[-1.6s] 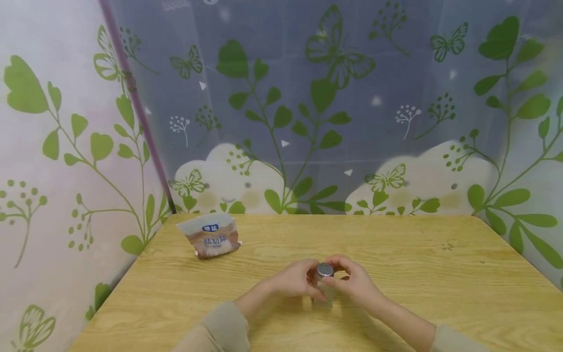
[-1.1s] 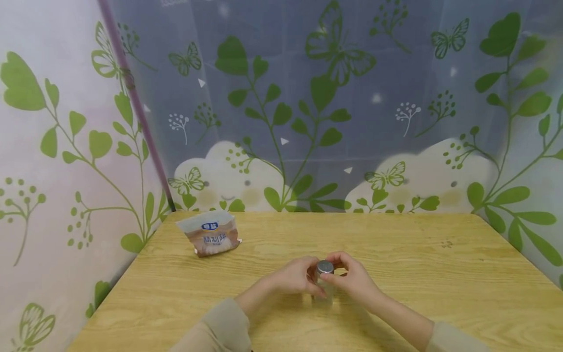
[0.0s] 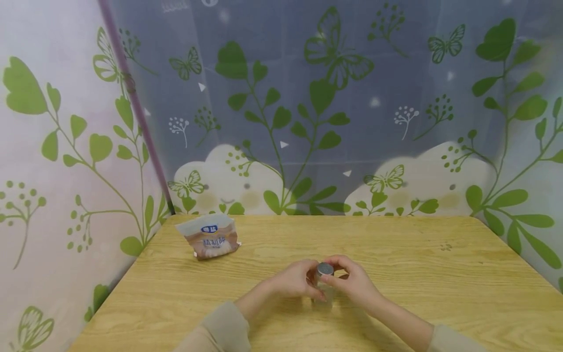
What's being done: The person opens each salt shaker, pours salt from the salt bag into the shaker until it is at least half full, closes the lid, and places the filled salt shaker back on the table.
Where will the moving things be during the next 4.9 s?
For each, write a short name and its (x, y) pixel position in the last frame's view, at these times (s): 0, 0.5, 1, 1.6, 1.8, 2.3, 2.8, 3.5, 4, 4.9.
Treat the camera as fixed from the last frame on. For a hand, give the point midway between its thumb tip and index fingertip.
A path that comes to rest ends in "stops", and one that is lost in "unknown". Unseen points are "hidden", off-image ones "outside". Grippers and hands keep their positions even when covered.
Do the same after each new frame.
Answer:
round silver shaker lid: (325, 269) (324, 269) (325, 267) (342, 259) (346, 260) (356, 275) (365, 285) (367, 289) (371, 292) (373, 296)
left hand: (323, 283) (322, 284) (322, 283) (323, 282) (322, 282) (323, 282) (323, 283) (323, 283) (323, 283) (318, 267)
right hand: (321, 264) (321, 263) (322, 263) (335, 253) (337, 256) (349, 272) (355, 283) (355, 289) (358, 293) (357, 272)

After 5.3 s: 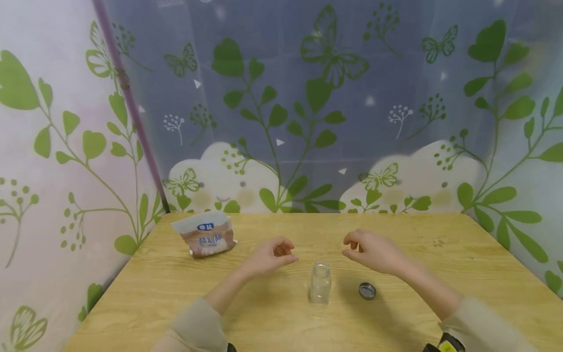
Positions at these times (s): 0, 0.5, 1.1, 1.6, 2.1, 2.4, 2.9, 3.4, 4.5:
white and brown salt bag: (207, 235) (207, 235) (207, 235) (207, 235) (208, 236) (208, 236) (209, 238) (208, 241) (231, 224)
left hand: (295, 250) (249, 243) (191, 244) (196, 237) (208, 246) (208, 247) (210, 244) (210, 244) (223, 239)
right hand: (340, 246) (301, 222) (258, 202) (227, 209) (215, 215) (207, 221) (217, 223) (220, 224) (243, 197)

